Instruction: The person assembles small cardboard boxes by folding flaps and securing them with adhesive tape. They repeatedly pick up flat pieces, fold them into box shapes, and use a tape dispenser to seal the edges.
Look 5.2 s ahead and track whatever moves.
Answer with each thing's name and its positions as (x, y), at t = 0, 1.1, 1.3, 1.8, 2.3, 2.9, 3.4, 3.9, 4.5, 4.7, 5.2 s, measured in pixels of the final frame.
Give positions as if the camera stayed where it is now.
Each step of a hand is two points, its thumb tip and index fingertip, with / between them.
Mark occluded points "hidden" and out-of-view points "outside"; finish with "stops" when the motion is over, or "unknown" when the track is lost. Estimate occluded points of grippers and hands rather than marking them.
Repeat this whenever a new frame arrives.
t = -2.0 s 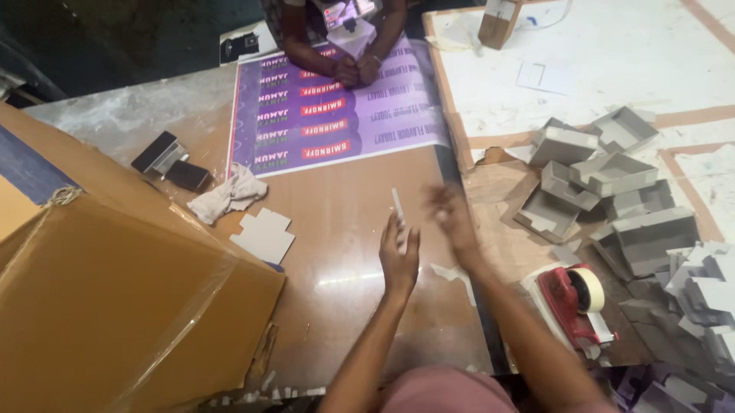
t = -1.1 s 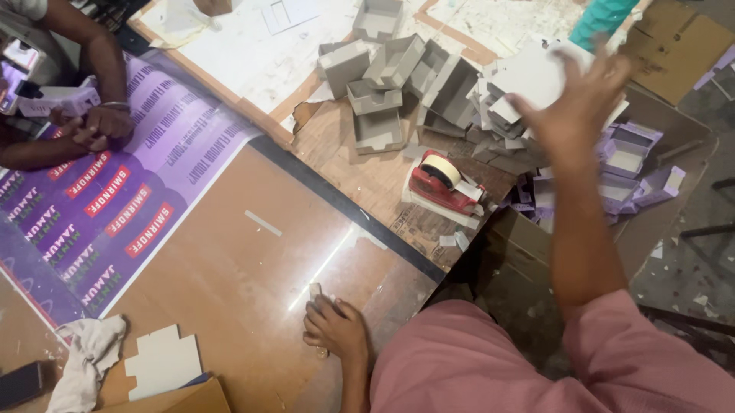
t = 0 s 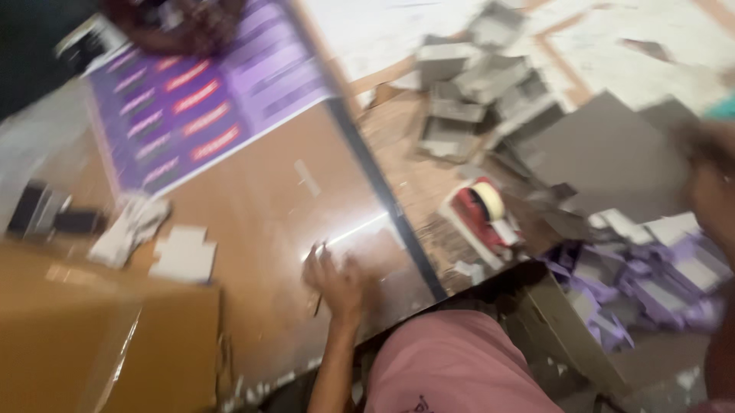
grey cardboard box blank: (603, 158) (319, 247) (321, 244) (319, 244) (319, 243) (329, 239) (326, 238) (326, 235) (325, 241) stops
flat wooden creasing stick: (318, 293) (279, 286) stops
piece of masking tape: hidden hidden hidden hidden hidden hidden hidden (514, 229) (511, 192) (515, 200) (524, 218)
piece of masking tape: hidden hidden hidden hidden hidden hidden hidden hidden (483, 209) (489, 212) (499, 226)
left hand: (351, 256)/(329, 242) (324, 253)/(329, 231) (331, 247)/(333, 229) stops
right hand: (678, 164)/(663, 144) (355, 249)/(340, 229) (350, 251)/(344, 232) (345, 253)/(334, 233) (471, 215)/(482, 215) (494, 213)/(499, 220) (500, 225)/(496, 226) (517, 237)/(523, 233) (488, 213)/(516, 187) (497, 218)/(519, 200) (516, 232)/(533, 223)

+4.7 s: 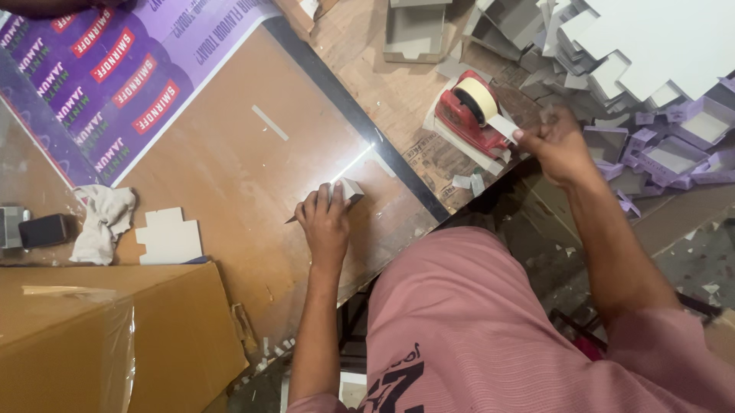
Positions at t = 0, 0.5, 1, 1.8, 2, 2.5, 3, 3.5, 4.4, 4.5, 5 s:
grey cardboard box blank: (334, 196) (334, 198) (332, 206) (330, 204) (331, 202) (334, 200) (341, 192) (350, 231) (347, 216) stops
piece of masking tape: (539, 111) (550, 130) (501, 181) (341, 168) (339, 167) (355, 166) (379, 158) (372, 170) (365, 187) (364, 185) (370, 187)
piece of masking tape: (509, 130) (521, 144) (483, 208) (348, 190) (348, 190) (351, 190) hidden hidden hidden hidden hidden
left hand: (345, 203)/(338, 185) (347, 203)/(340, 185) (348, 209)/(341, 191) (346, 207)/(335, 189) (347, 206)/(337, 189) (347, 207)/(333, 188) (323, 212)/(298, 195) (336, 206)/(322, 210) (348, 201)/(340, 212) stops
right hand: (520, 136)/(543, 110) (541, 147)/(560, 134) (495, 208)/(506, 179) (352, 189)/(344, 162) (352, 188)/(343, 162) (356, 191)/(351, 174) (369, 175)/(374, 155) (368, 220)/(362, 171) (363, 202)/(359, 187) (362, 200)/(360, 186) (369, 191)/(365, 185)

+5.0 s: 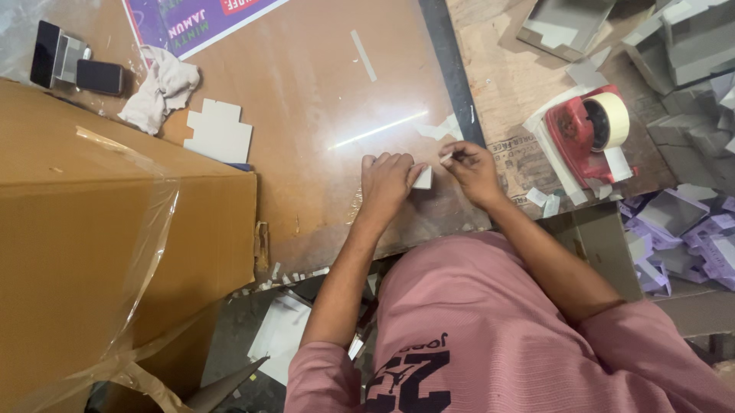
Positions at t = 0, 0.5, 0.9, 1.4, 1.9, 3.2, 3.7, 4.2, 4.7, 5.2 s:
grey cardboard box blank: (411, 177) (413, 177) (414, 178) (416, 176) (398, 170) (417, 178) (422, 176) (427, 174) (424, 169) (425, 176)
piece of masking tape: (446, 158) (432, 171) (431, 173) (426, 177) hidden hidden hidden hidden hidden hidden
piece of masking tape: hidden hidden hidden hidden hidden hidden hidden (632, 180) (652, 202) (672, 133)
left hand: (424, 166)/(410, 172) (424, 165)/(409, 172) (424, 164)/(410, 172) (421, 159)/(413, 167) (420, 208)/(420, 209) (427, 191)/(430, 166) stops
right hand: (442, 162)/(442, 154) (436, 174)/(440, 145) (432, 176)/(439, 156) (431, 173)/(425, 167) (433, 178)/(431, 150) (435, 193)/(430, 159) (620, 162)/(633, 157) (635, 180)/(623, 181) (656, 189)/(681, 197) (621, 164)/(681, 136)

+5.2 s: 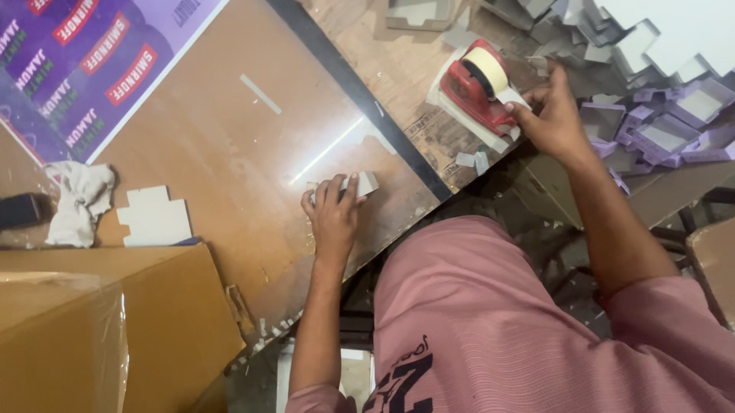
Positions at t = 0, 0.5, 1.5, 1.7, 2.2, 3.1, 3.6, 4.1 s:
piece of masking tape: (537, 64) (564, 101) (360, 144) (358, 145) (356, 145) (369, 156) (389, 155) (381, 160)
piece of masking tape: (513, 101) (534, 118) (363, 183) (362, 184) (363, 183) (366, 178) hidden hidden
left hand: (364, 198)/(355, 173) (362, 196)/(356, 173) (361, 199)/(352, 177) (360, 199)/(351, 177) (360, 198)/(352, 176) (362, 196)/(350, 175) (363, 196)/(350, 174) (352, 176)/(327, 174)
right hand: (511, 106)/(546, 64) (550, 127)/(570, 102) (368, 182)/(360, 148) (365, 181)/(359, 147) (363, 177)/(363, 146) (363, 174)/(362, 156) (379, 175)/(385, 159) (384, 205)/(376, 165)

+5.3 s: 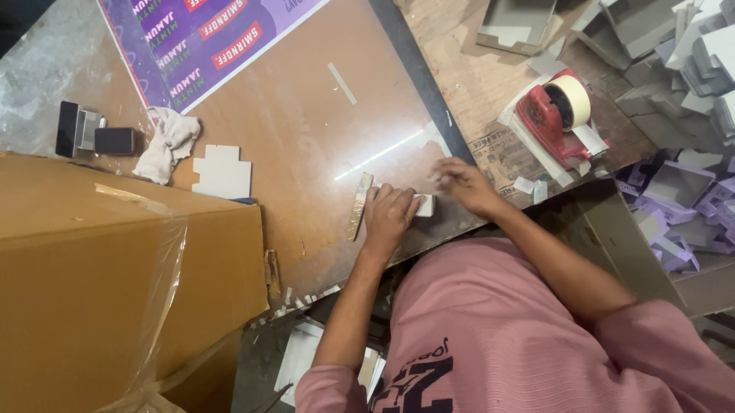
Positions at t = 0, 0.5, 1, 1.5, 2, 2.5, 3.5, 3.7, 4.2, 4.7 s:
grey cardboard box blank: (411, 205) (411, 204) (411, 203) (359, 140) outside stops
flat wooden creasing stick: (359, 206) (359, 206) (359, 206) (368, 201) (375, 196) (381, 192) (374, 190) (368, 193) (346, 163) (370, 173)
piece of masking tape: (436, 178) (429, 200) (424, 202) hidden hidden hidden hidden hidden hidden hidden
left hand: (422, 199)/(413, 194) (422, 198)/(413, 190) (418, 198)/(417, 188) (370, 152)/(370, 145) (377, 166)/(369, 157) (386, 204)/(373, 200) (383, 202)/(369, 198) (381, 203)/(364, 200) (344, 164)/(345, 165) (375, 176)/(373, 178)
right hand: (442, 188)/(436, 179) (432, 207)/(428, 176) (426, 208)/(425, 204) (440, 193)/(436, 171) (428, 165)/(427, 155) (329, 58)/(336, 38) (377, 55)/(365, 72) (404, 83)/(390, 102) (428, 87)/(414, 107) (397, 111)/(402, 84)

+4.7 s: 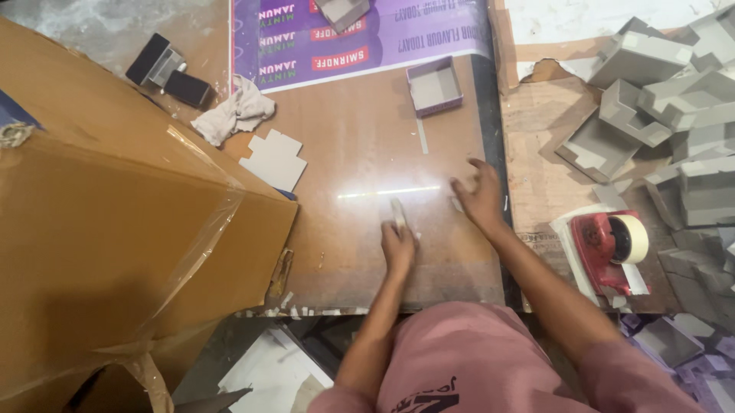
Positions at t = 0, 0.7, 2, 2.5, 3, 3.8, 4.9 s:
flat wooden creasing stick: (400, 218) (383, 253) hidden (427, 252) (421, 248) (418, 238) (434, 264)
small purple printed box: (434, 87) (426, 211) (420, 243) (411, 236) (417, 241) (419, 238) (415, 243)
left hand: (402, 223)/(399, 224) (382, 258)/(376, 238) (386, 255)/(388, 237) (412, 265)/(421, 241) (404, 252)/(412, 230) (409, 250)/(416, 227) (417, 268)/(429, 250)
right hand: (454, 179)/(468, 158) (437, 219)/(438, 227) (437, 261)/(426, 257) (428, 258)/(420, 254) (435, 256)/(425, 251) (432, 261)/(423, 256) (427, 274)/(419, 257)

